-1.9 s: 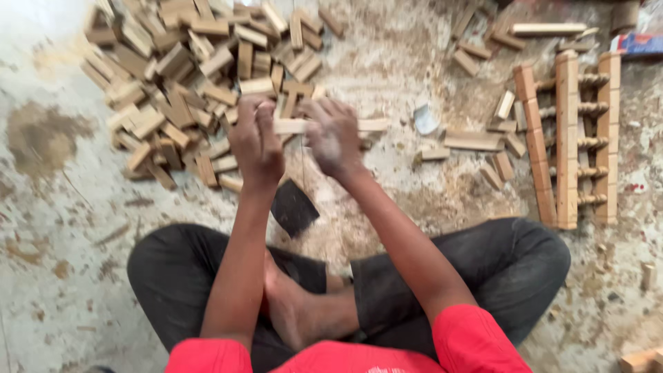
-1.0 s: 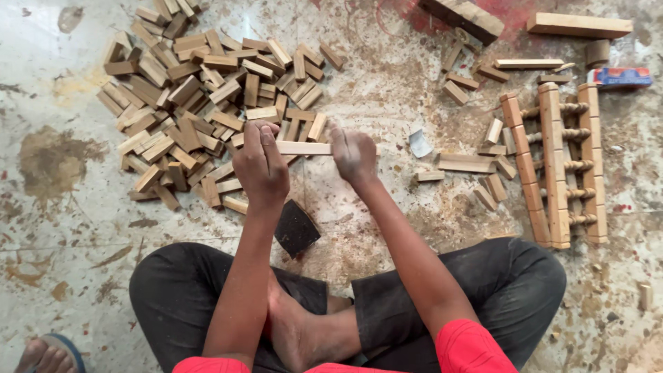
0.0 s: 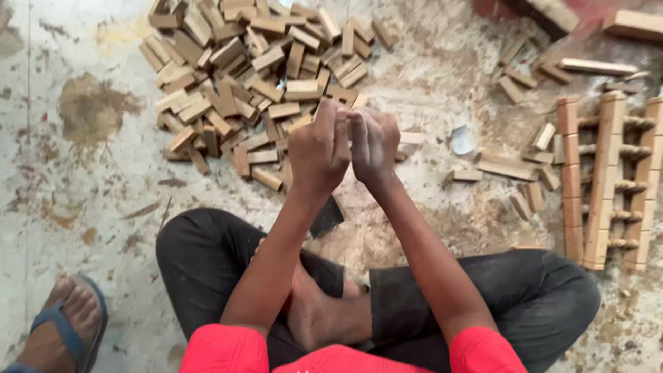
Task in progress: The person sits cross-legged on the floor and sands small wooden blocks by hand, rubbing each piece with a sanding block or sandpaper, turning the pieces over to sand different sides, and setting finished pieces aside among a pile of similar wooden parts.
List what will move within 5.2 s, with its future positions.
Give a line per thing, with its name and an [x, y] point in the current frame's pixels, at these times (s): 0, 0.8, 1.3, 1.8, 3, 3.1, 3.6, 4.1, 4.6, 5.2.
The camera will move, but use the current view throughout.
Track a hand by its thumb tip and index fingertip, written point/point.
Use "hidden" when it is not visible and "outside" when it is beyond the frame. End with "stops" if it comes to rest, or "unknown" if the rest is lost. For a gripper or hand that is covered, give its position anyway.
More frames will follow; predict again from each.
long pale wooden strip: [408, 138] [362, 124] [358, 131] [354, 138] [345, 134] [348, 134] [391, 127] [528, 166] stops
folded sandpaper piece: hidden hidden hidden hidden hidden hidden hidden [476, 111] [455, 115] hidden
small wooden block: hidden hidden hidden hidden hidden hidden hidden hidden [308, 123] [367, 129]
left hand: [342, 112]/[341, 118] [341, 98]/[347, 90] [346, 103]/[350, 95] [333, 104]/[344, 100] [310, 94]/[320, 79] [325, 105]/[335, 86] [329, 102]/[348, 103] [354, 131]/[346, 116] [309, 131]/[305, 103] [374, 135]/[372, 122]
right hand: [361, 112]/[359, 125] [384, 85]/[375, 121] [370, 98]/[356, 127] [373, 108]/[364, 127] [362, 105]/[347, 125] [364, 109]/[349, 123] [486, 71]/[463, 100] [519, 73]/[480, 91] [483, 80]/[454, 96] [394, 106]/[376, 118]

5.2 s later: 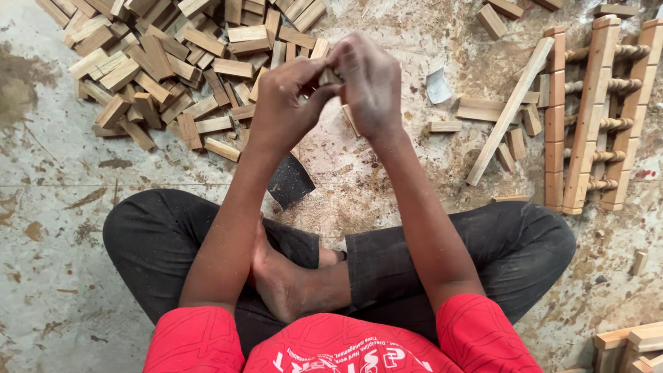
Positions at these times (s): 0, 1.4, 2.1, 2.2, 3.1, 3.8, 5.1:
left hand: [338, 86]/[335, 70] [330, 79]/[344, 77] [321, 74]/[337, 65] [316, 76]/[337, 44] [308, 84]/[336, 62] [319, 78]/[332, 50] [346, 104]/[341, 64]
right hand: [356, 45]/[338, 65] [322, 61]/[314, 29] [319, 76]/[319, 34] [318, 82]/[319, 29] [306, 101]/[311, 61] [311, 90]/[327, 32] [308, 113]/[333, 52]

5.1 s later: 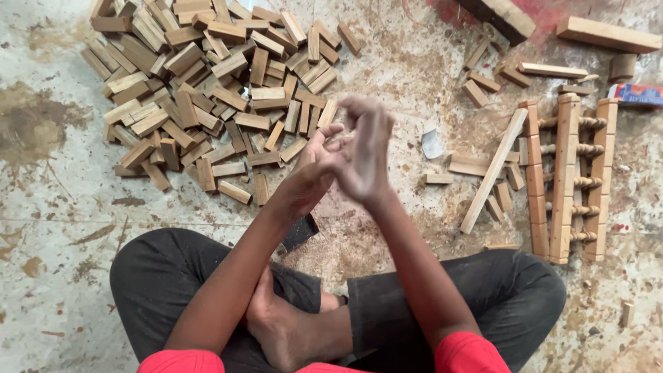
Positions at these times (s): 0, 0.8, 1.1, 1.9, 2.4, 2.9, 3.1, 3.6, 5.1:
left hand: [349, 164]/[344, 128] [349, 170]/[364, 132] [355, 184]/[358, 147] [355, 163]/[365, 146] [358, 181]/[366, 145] [350, 169]/[368, 141] [360, 163]/[367, 156] [354, 180]/[361, 157] [343, 169]/[356, 153]
right hand: [318, 173]/[340, 121] [337, 177]/[342, 136] [336, 182]/[344, 149] [348, 155]/[349, 132] [346, 161]/[350, 129] [349, 152]/[349, 127] [350, 148]/[348, 125] [341, 163]/[353, 125] [375, 140]/[372, 147]

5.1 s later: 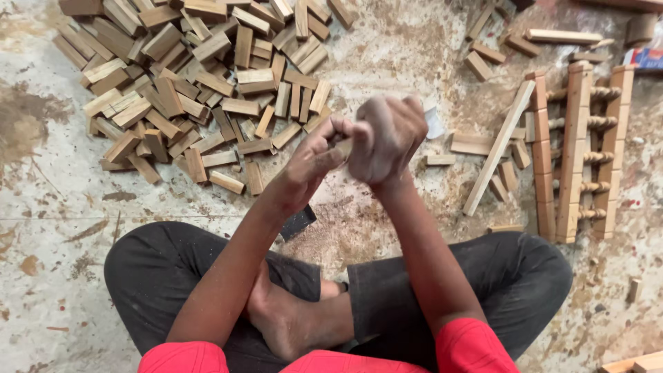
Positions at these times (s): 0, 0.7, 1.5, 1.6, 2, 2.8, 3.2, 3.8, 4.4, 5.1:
folded sandpaper piece: hidden [358, 130] [351, 136] [356, 130] [345, 157] [325, 206] [328, 198] [375, 97] [334, 117] [317, 115]
small wooden block: [343, 147] [340, 146] [336, 148] [338, 146] [334, 157] [331, 121] [313, 109] [290, 94] [303, 102] [305, 112]
left hand: [338, 152]/[352, 134] [326, 155]/[333, 140] [329, 147]/[334, 140] [327, 149]/[334, 140] [335, 161]/[333, 151] [325, 126]/[323, 122] [248, 95]/[250, 76] [287, 103]/[272, 68] [313, 129]/[292, 78] [298, 133]/[299, 88]
right hand: [371, 119]/[368, 127] [362, 106]/[361, 123] [359, 112]/[362, 130] [359, 118]/[364, 133] [362, 124]/[364, 136] [356, 85]/[352, 105] [335, 192]/[349, 173] [398, 90]/[391, 77] [336, 103]/[333, 90] [331, 117]/[309, 100]

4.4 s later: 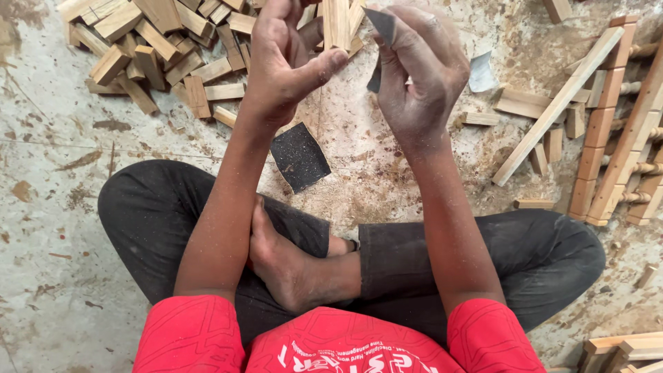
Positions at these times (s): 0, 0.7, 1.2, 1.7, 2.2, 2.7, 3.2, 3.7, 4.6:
folded sandpaper piece: [379, 47] [361, 41] [357, 36] [359, 35] [349, 12] [358, 42] hidden hidden hidden
small wooden block: [336, 25] [337, 38] [329, 44] [333, 44] [331, 45] [330, 54] [322, 44] [311, 29] [323, 42]
left hand: [344, 63]/outside [328, 64]/[333, 5] [320, 63]/[315, 2] [327, 59]/[320, 15] [321, 57]/[315, 17] [322, 63]/[317, 19] [305, 63]/[312, 20] [301, 51]/[307, 19] [329, 59]/[325, 31]
right hand: [375, 31]/[374, 12] [368, 48]/[345, 23] [364, 46]/[351, 12] [363, 49]/[334, 29] [356, 51]/[337, 37] [352, 53]/[353, 23] [370, 59]/[355, 35] [350, 70]/[339, 47] [357, 69]/[341, 43]

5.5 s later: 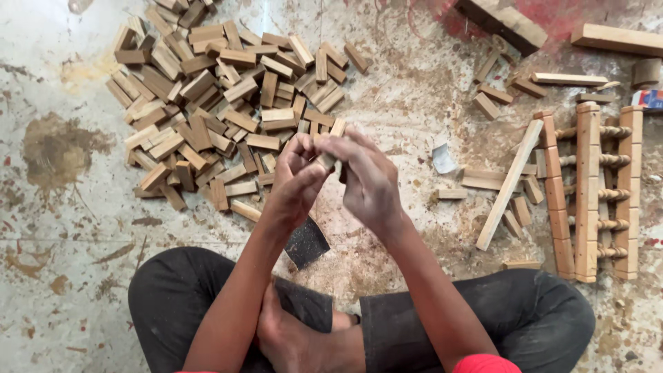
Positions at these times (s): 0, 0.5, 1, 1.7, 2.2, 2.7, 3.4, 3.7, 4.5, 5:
folded sandpaper piece: [341, 169] [344, 171] [359, 155] [358, 158] [385, 140] [337, 158] hidden hidden [334, 163] [315, 156]
small wooden block: [325, 161] [326, 163] [324, 162] [338, 176] [339, 180] [328, 168] [320, 163] [330, 158] [322, 158] [317, 170]
left hand: [322, 172]/[312, 148] [325, 173]/[309, 150] [321, 179]/[304, 147] [341, 209]/[310, 163] [342, 214]/[309, 168] [332, 187]/[296, 146] [326, 177]/[301, 136] [334, 168]/[320, 139] [323, 160]/[304, 150] [314, 173]/[301, 160]
right hand: [345, 155]/[325, 142] [350, 158]/[335, 146] [367, 144]/[357, 128] [357, 165]/[350, 146] [380, 136]/[380, 123] [344, 165]/[331, 137] [327, 168]/[319, 145] [334, 159]/[324, 144] [343, 155]/[327, 138] [351, 160]/[325, 144]

